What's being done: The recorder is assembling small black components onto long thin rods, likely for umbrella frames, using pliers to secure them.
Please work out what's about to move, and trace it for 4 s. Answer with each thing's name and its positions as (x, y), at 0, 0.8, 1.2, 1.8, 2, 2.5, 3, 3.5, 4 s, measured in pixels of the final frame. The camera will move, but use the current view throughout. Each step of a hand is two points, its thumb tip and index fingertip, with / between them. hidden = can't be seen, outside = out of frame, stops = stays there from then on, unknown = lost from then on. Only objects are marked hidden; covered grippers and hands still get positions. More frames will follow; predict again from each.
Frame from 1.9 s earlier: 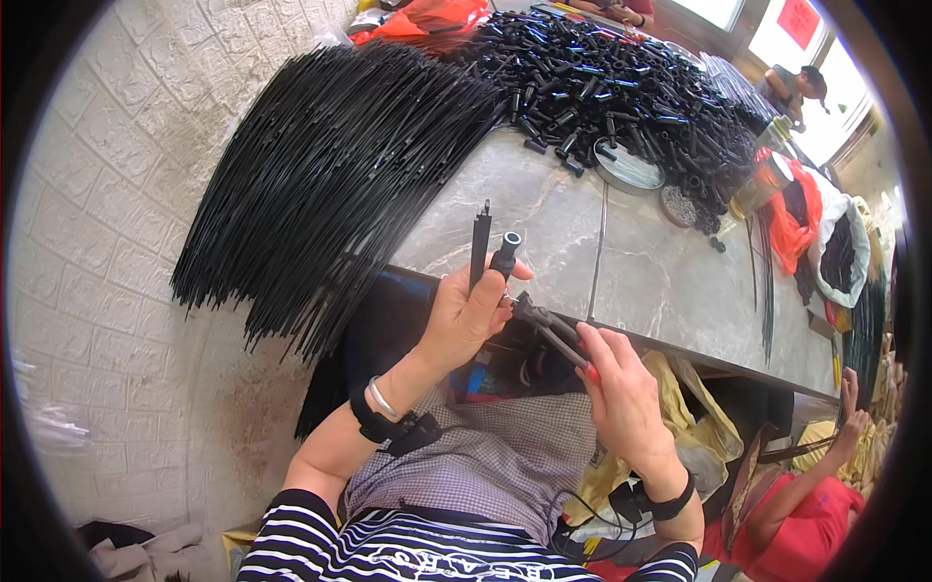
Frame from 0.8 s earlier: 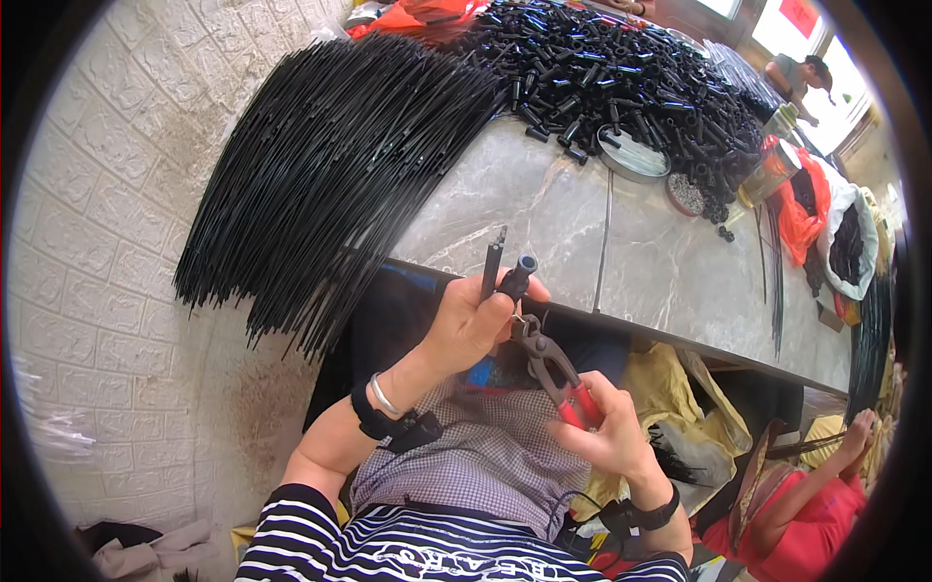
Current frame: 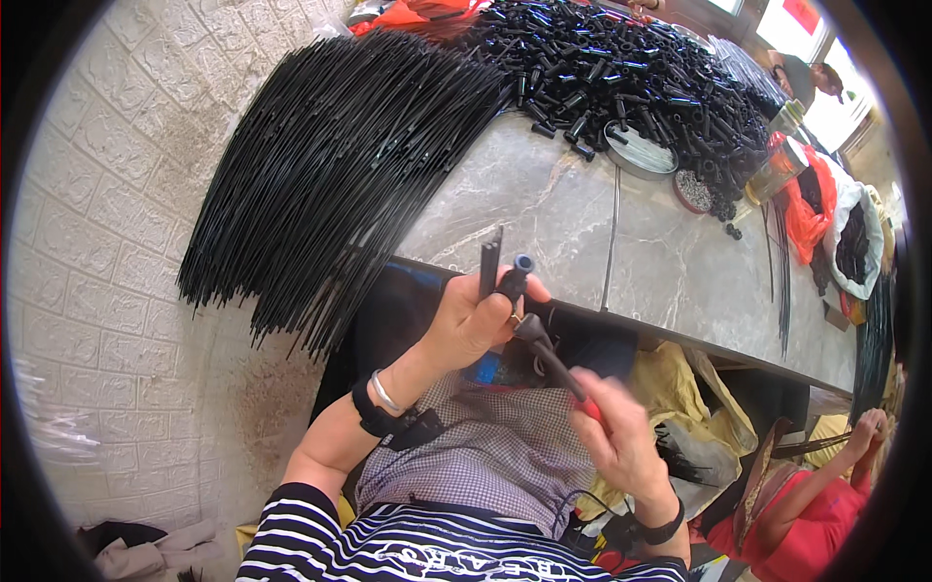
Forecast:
bundle of black umbrella ribs with runner: (497, 288) (499, 285) (492, 283) (496, 290) (499, 291) (491, 275) (473, 283) (472, 273) (481, 274)
red-handled pliers: (562, 372) (565, 377) (548, 387) (549, 377) (552, 378) (568, 364) (646, 271) stops
left hand: (519, 300)/(542, 299) (512, 297)/(540, 309) (478, 284)/(539, 316) (508, 293)/(531, 318) (512, 296)/(530, 321) (485, 274)/(536, 277) (440, 255)/(491, 288) (435, 249)/(487, 286) (445, 248)/(494, 286)
right hand: (569, 430)/(571, 386) (567, 426)/(584, 400) (560, 443)/(541, 409) (562, 423)/(564, 376) (564, 423)/(566, 379) (581, 403)/(574, 383) (677, 244)/(681, 230) (694, 198)/(694, 197) (702, 190)/(700, 190)

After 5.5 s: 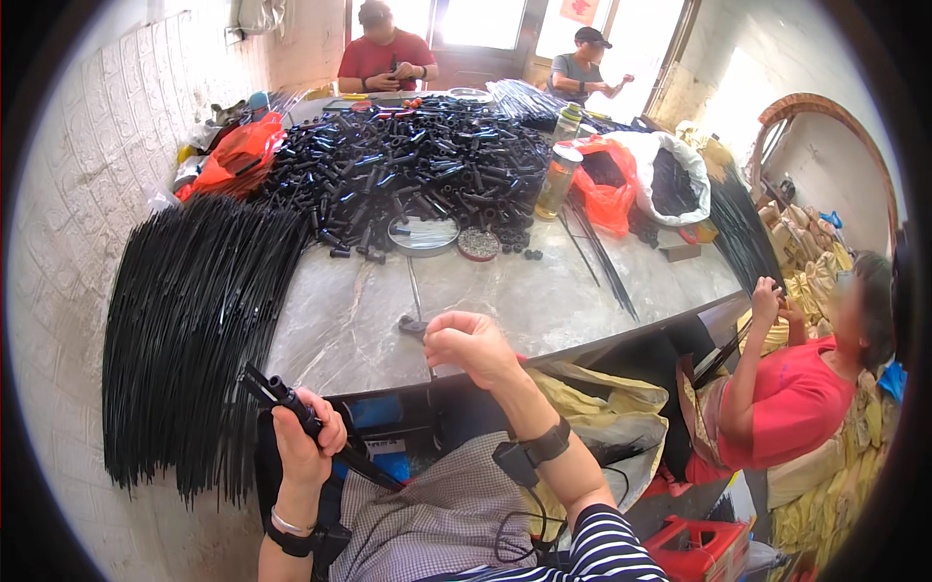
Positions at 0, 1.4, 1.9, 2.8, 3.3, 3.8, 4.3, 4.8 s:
bundle of black umbrella ribs with runner: (316, 428) (327, 396) (329, 393) (330, 392) (329, 393) (329, 391) (286, 381) (308, 389)
red-handled pliers: (422, 330) (422, 330) (422, 330) (422, 330) (422, 330) (422, 330) (451, 338) (396, 453)
left hand: (270, 411)/(321, 420) (306, 388)/(358, 377) (312, 383)/(363, 365) (317, 383)/(368, 365) (317, 384)/(367, 366) (319, 382)/(369, 367) (268, 386)/(318, 376) (277, 388)/(347, 374)
right hand: (432, 335)/(428, 331) (394, 390)/(386, 376) (367, 403)/(366, 382) (371, 397)/(368, 375) (370, 398)/(367, 375) (362, 389)/(373, 378) (472, 357)/(475, 324) (446, 466)/(413, 446)

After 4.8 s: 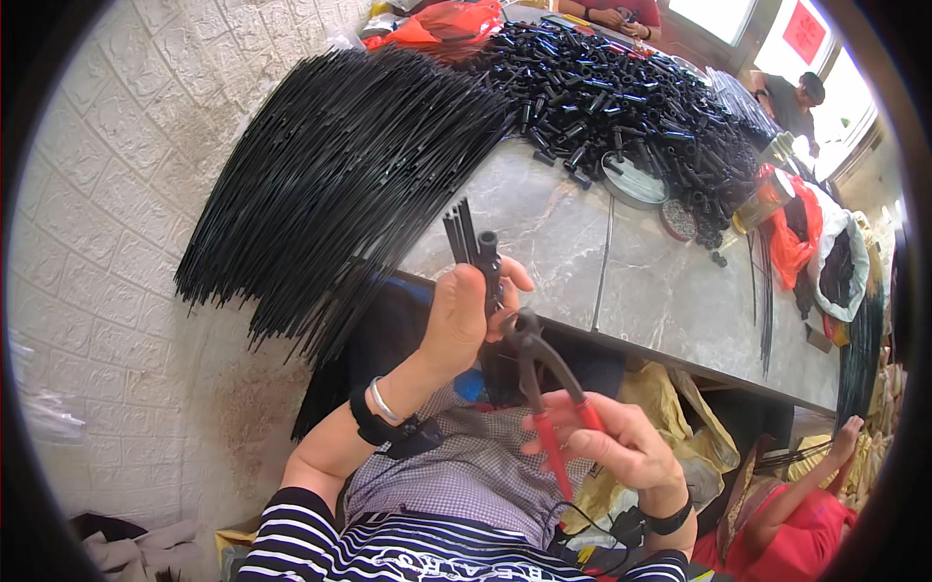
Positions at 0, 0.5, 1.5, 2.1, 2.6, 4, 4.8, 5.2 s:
bundle of black umbrella ribs with runner: (481, 284) (484, 300) (492, 309) (374, 298) (375, 384) (557, 359) (594, 344) (586, 355)
red-handled pliers: (553, 400) (551, 404) (558, 400) (679, 308) (681, 325) stops
small black plastic cap: hidden hidden hidden hidden hidden hidden (712, 262) (708, 297)
left hand: (453, 268)/(523, 286) (459, 296)/(525, 306) (476, 298)/(525, 314) (338, 236)/(379, 233) (134, 326)/(152, 340) (590, 282)/(626, 255) (602, 299)/(624, 253) (592, 300)/(614, 253)
right hand: (578, 431)/(551, 392) (578, 429)/(545, 426) (574, 430)/(548, 421) (668, 334)/(683, 308) (547, 470)/(539, 425) (542, 355)/(535, 347) (713, 274)/(716, 263) (708, 292)/(705, 292)

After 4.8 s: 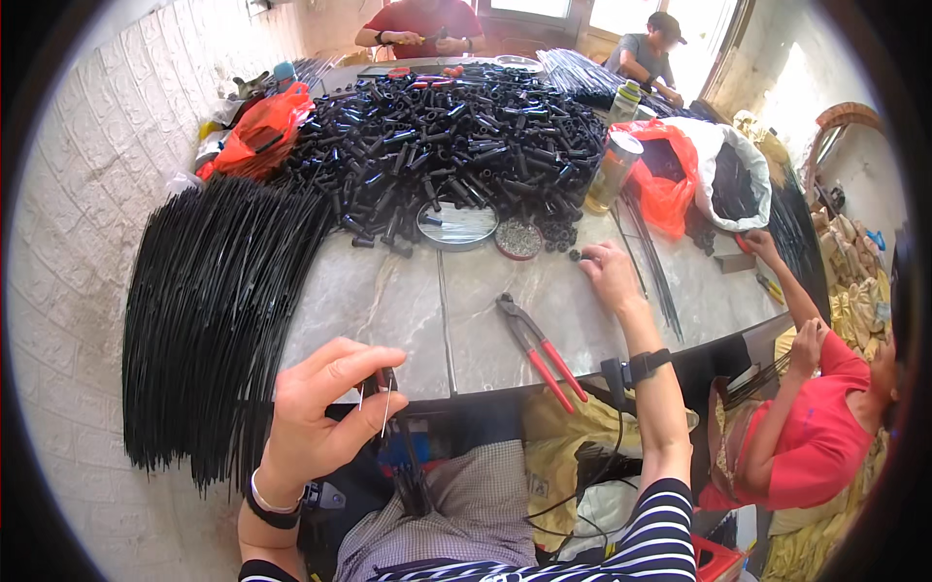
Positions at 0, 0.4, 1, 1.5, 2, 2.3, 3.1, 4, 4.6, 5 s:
bundle of black umbrella ribs with runner: (399, 444) (395, 455) (392, 471) (383, 475) (386, 475) (383, 476) (384, 483) (392, 470) (390, 477) (385, 478)
small black plastic cap: (577, 256) (583, 294) (577, 295) (577, 295) (577, 295) (544, 299) (386, 413) (410, 368) (400, 380) (382, 381)
left hand: (399, 398)/(397, 354) (388, 404)/(383, 361) (384, 406)/(381, 362) (377, 411)/(373, 365) (384, 414)/(380, 367) (388, 406)/(386, 362) (412, 406)/(390, 338) (414, 386)/(405, 342) (420, 389)/(414, 343) (401, 396)/(405, 352)
right hand: (584, 266)/(584, 253) (582, 287)/(581, 287) (587, 300)/(580, 280) (594, 296)/(587, 282) (583, 303)/(575, 287) (551, 315)/(538, 294) (421, 427)/(387, 390) (423, 386)/(406, 347) (420, 404)/(405, 384) (416, 400)/(377, 378)

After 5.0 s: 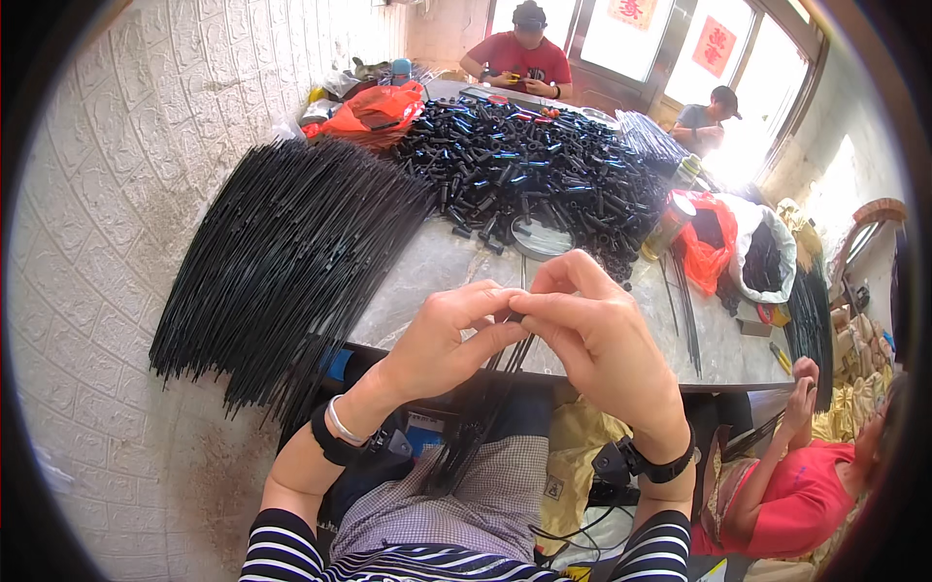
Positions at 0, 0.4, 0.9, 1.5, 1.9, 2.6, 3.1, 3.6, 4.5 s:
small black plastic cap: (514, 313) (522, 312) (518, 309) (503, 305) (494, 309) (476, 323) (474, 319) (491, 312) (497, 306)
left hand: (519, 332)/(530, 299) (514, 329)/(522, 295) (504, 323)/(523, 291) (503, 331)/(516, 293) (491, 314)/(507, 304) (464, 324)/(497, 322) (464, 319)/(496, 315) (482, 316)/(501, 300) (484, 309)/(505, 285)
right hand: (544, 327)/(522, 303) (534, 337)/(534, 301) (531, 326)/(537, 300) (515, 320)/(522, 295) (492, 335)/(511, 312) (501, 338)/(496, 326) (496, 337)/(494, 332) (492, 349)/(513, 321) (497, 337)/(510, 324)

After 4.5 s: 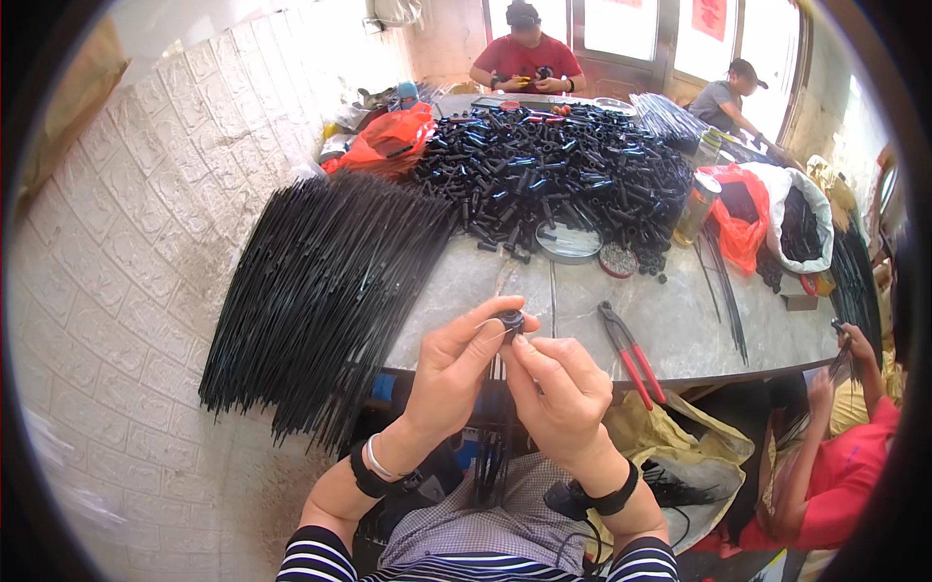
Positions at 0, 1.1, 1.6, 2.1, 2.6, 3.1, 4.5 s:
bundle of black umbrella ribs with runner: (495, 415) (501, 418) (495, 415) (487, 418) (509, 385) (509, 381) (418, 377)
small black plastic cap: (510, 322) (529, 338) (514, 326) (501, 337) (514, 297) (519, 324) (401, 358)
left hand: (496, 327)/(518, 299) (529, 359)/(539, 317) (517, 348)/(525, 307) (506, 352)/(523, 323) (486, 309)/(558, 284) (504, 338)/(547, 286) (355, 384)/(490, 318)
right hand: (514, 353)/(522, 340) (524, 369)/(534, 352) (513, 361)/(521, 354) (494, 398)/(478, 398) (505, 377)/(492, 381) (503, 382)/(499, 379) (607, 350)/(616, 334)

